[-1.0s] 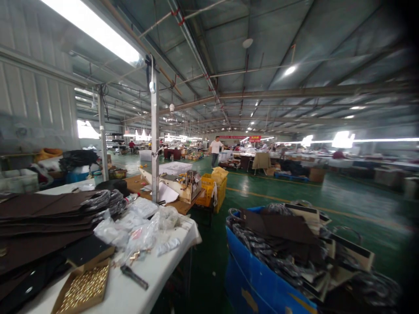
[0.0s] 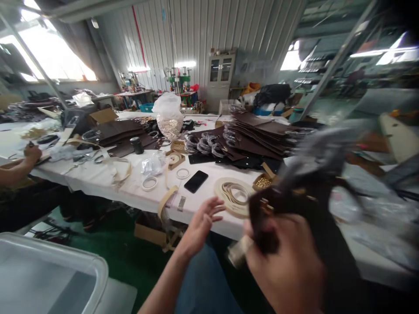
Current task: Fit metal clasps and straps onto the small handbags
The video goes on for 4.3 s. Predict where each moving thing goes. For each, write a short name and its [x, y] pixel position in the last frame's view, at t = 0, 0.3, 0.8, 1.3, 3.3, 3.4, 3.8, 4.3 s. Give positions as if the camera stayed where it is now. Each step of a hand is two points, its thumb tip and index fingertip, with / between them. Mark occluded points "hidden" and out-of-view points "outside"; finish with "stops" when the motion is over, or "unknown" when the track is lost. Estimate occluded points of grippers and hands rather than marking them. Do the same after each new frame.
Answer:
brown handbag panel with beige lining and handles: [269, 236] [240, 227] [246, 226] [242, 206] stops
thin white tape roll: [182, 174] [182, 174] [182, 174] [182, 174] [194, 196] [194, 199] [194, 213] [193, 210]
left hand: [205, 211]/[214, 198] [215, 193]/[215, 194] [221, 193]/[218, 186] [224, 195]/[217, 184] [199, 206]/[200, 209] [200, 212]/[201, 214] [190, 216]/[198, 218] [197, 220]/[201, 215]

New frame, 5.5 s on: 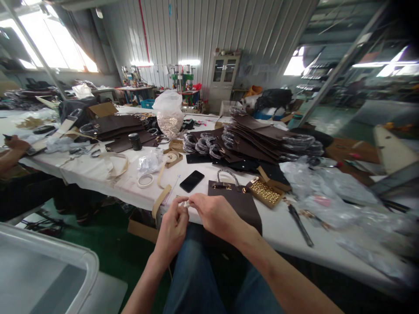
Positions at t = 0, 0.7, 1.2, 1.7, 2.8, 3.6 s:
brown handbag panel with beige lining and handles: [237, 208] [237, 208] [237, 208] [237, 208] [252, 200] [247, 203]
thin white tape roll: [183, 206] [173, 206] [175, 192] [177, 182] [190, 175] [190, 175]
left hand: [187, 208]/[189, 200] [176, 201]/[177, 203] unknown
right hand: [196, 206]/[190, 206] [190, 202]/[185, 206] [179, 177]/[178, 158] [229, 205]/[231, 199] [238, 192]/[239, 189] [236, 196]/[233, 188]

